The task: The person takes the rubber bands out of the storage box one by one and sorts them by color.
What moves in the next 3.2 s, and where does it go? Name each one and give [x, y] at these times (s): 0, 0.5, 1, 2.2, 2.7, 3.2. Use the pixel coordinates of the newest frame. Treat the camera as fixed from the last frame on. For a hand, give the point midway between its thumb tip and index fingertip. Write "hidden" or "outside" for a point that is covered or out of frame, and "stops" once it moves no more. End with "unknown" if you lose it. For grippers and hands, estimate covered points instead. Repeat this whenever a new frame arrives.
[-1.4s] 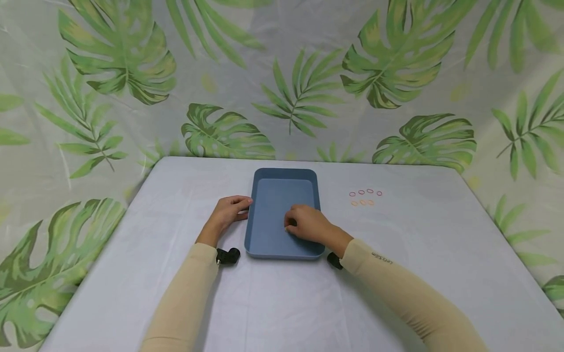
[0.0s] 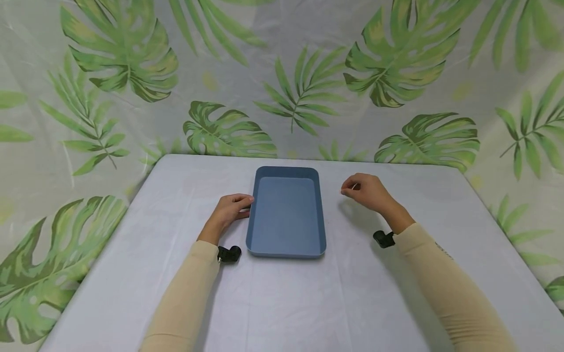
orange rubber band: [341, 193] [367, 191] [380, 195] [386, 201] stops
right hand: [345, 192] [369, 187] [383, 192] [388, 198] stops

